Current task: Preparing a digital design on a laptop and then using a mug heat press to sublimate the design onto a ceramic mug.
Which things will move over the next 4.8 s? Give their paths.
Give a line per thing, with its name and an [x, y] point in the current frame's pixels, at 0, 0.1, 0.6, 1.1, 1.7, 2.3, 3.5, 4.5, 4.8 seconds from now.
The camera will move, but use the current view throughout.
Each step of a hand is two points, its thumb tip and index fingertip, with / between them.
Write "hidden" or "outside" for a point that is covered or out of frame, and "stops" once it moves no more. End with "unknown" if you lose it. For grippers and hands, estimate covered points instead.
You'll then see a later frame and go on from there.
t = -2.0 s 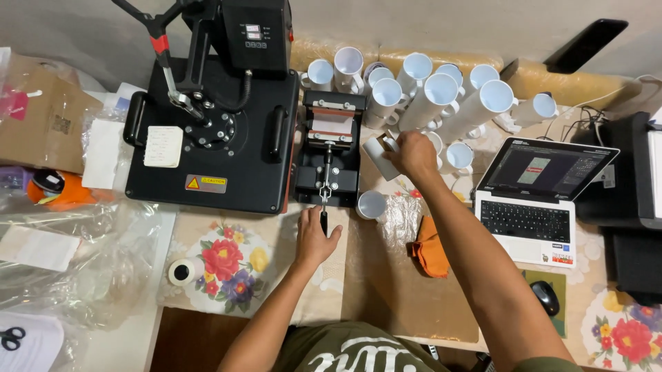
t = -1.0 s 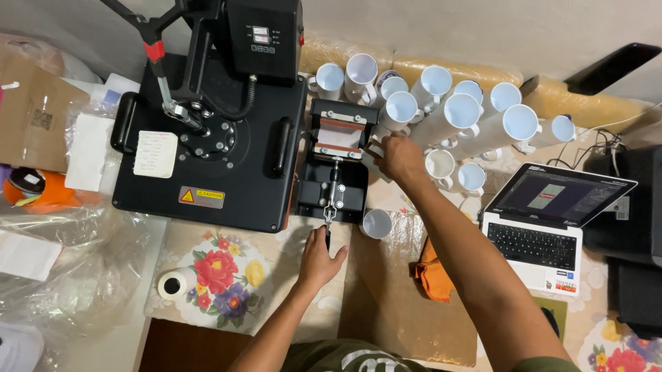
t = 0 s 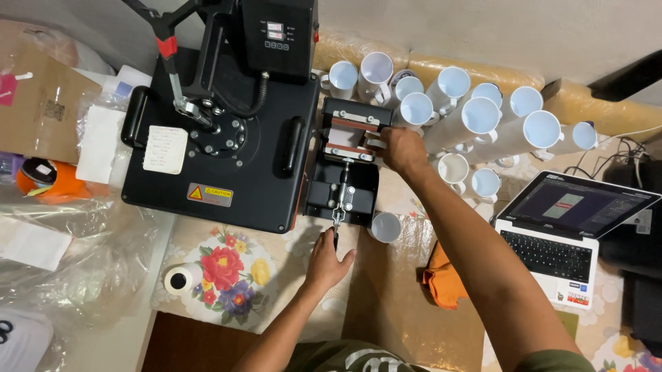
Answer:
white mug wrapped in transfer paper: [376, 142] [372, 140] [360, 139] [347, 136] [345, 136] [354, 133] stops
black-handled mug press lever: [335, 239] [335, 238] [336, 238] [337, 241] [335, 252] [342, 202] [337, 159] [342, 163] [342, 163]
orange cloth: [443, 281] [443, 281] [443, 281] [443, 281] [443, 281] [443, 281] [413, 282] [443, 291] [428, 286]
left hand: [355, 252]/[335, 230] [355, 252]/[334, 230] [355, 252]/[336, 230] [354, 252]/[337, 236] [357, 273]/[329, 237] [357, 203]/[348, 190] [355, 172]/[339, 135] [451, 291]/[459, 274] [446, 293]/[448, 267]
right hand: [379, 154]/[383, 144] [377, 151]/[380, 140] [364, 150]/[363, 136] [357, 142]/[356, 138] [353, 138]/[350, 130] [421, 228]/[426, 220] [422, 294]/[427, 289] [537, 339]/[553, 322] [538, 329]/[556, 317]

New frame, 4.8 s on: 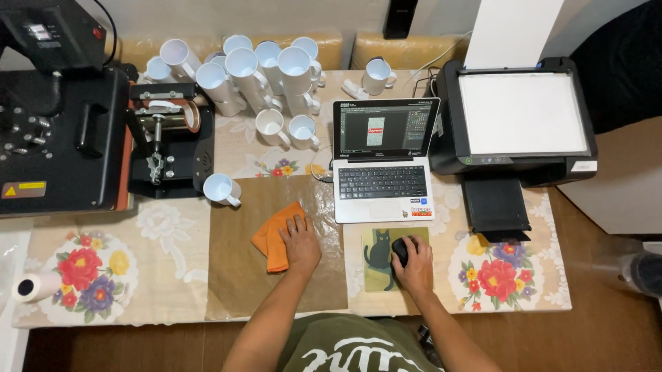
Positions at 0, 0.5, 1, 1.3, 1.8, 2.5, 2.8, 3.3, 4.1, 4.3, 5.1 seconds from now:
right hand: [394, 253]/[403, 236] [395, 258]/[400, 241] [394, 259]/[391, 246] stops

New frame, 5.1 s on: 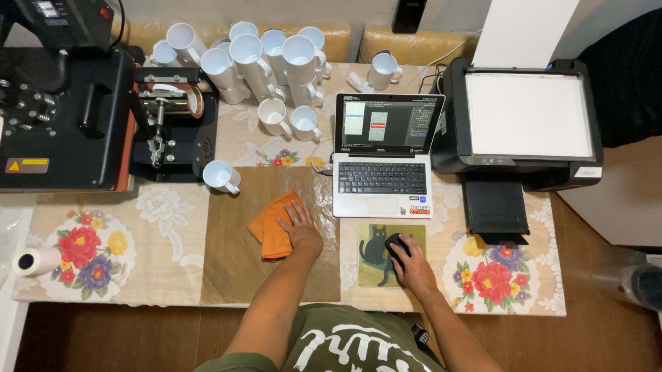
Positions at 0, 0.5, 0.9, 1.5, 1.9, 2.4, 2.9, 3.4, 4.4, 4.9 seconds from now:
left hand: [306, 229]/[305, 206] [306, 230]/[305, 206] [306, 229]/[305, 206] [304, 230]/[304, 206] [300, 237]/[296, 209] [368, 205]/[360, 189] [376, 200]/[364, 186] [377, 194]/[368, 180] [364, 187]/[363, 176] [371, 189]/[365, 180]
right hand: [392, 257]/[390, 244] [392, 257]/[389, 243] [392, 257]/[390, 243] [395, 256]/[399, 237] [395, 258]/[399, 239] [393, 227]/[401, 206] [381, 211]/[389, 187] [381, 208]/[391, 187] [386, 208]/[398, 184] [379, 207]/[386, 180]

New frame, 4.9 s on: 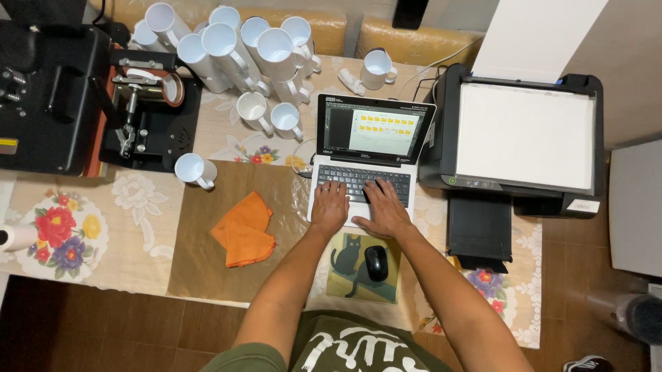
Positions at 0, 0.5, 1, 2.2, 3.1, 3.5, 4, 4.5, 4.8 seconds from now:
orange cloth: [244, 230] [244, 230] [244, 230] [244, 230] [239, 225] [258, 232] [218, 271] [221, 268] [255, 261]
left hand: [348, 196]/[344, 186] [353, 195]/[348, 181] [353, 194]/[349, 181] [344, 210]/[337, 192] [281, 235]/[265, 214] [249, 241]/[256, 230] [210, 253]/[219, 236] [233, 269]/[244, 255] [253, 274]/[262, 266]
right hand: [350, 219]/[364, 189] [359, 214]/[377, 190] [356, 218]/[371, 196] [376, 210]/[398, 189] [369, 275]/[380, 253] [308, 290]/[308, 281] [233, 262]/[237, 252] [210, 310]/[215, 270] [244, 291]/[284, 252]

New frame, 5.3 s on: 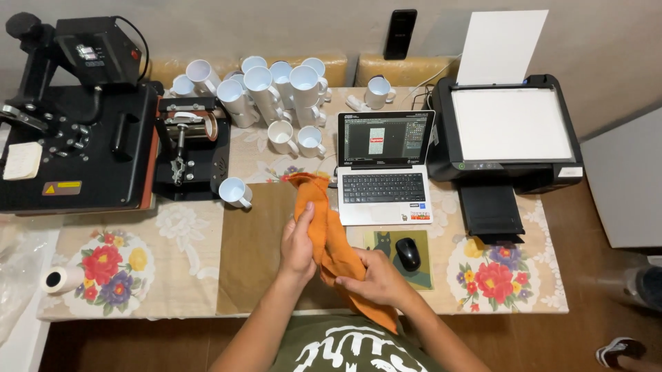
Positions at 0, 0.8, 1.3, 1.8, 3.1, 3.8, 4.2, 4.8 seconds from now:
orange cloth: [333, 246] [363, 263] [312, 276] [235, 264] [272, 254] [305, 272] [308, 268] [300, 262]
left hand: [315, 196]/[326, 206] [348, 286]/[358, 243] [342, 313]/[337, 303] [234, 274]/[243, 270] [253, 267]/[254, 250] [261, 210]/[249, 212] [250, 224]/[234, 224] [267, 168]/[261, 162]
right hand: [340, 279]/[340, 271] [351, 289]/[344, 254] [306, 287]/[306, 275] [248, 250]/[255, 247] [280, 250]/[287, 242] [312, 264]/[316, 265] [312, 258]/[320, 258] [303, 249]/[310, 250]

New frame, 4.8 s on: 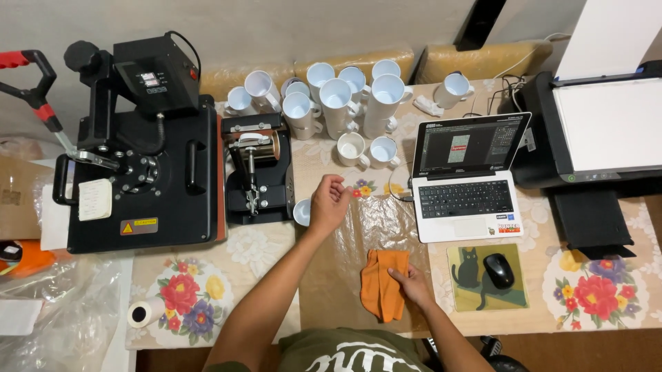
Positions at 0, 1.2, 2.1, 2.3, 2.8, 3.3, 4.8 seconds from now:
orange cloth: [384, 283] [333, 281] stops
left hand: [349, 190]/[342, 182] [317, 288]/[302, 270] outside outside [422, 282]/[402, 263] [420, 286]/[400, 257] [418, 287]/[398, 260]
right hand: [386, 269]/[392, 269] [386, 314]/[386, 309] [430, 293]/[431, 298] [469, 287]/[468, 290] [481, 276]/[499, 255] [478, 277]/[491, 254] [482, 281]/[506, 257]

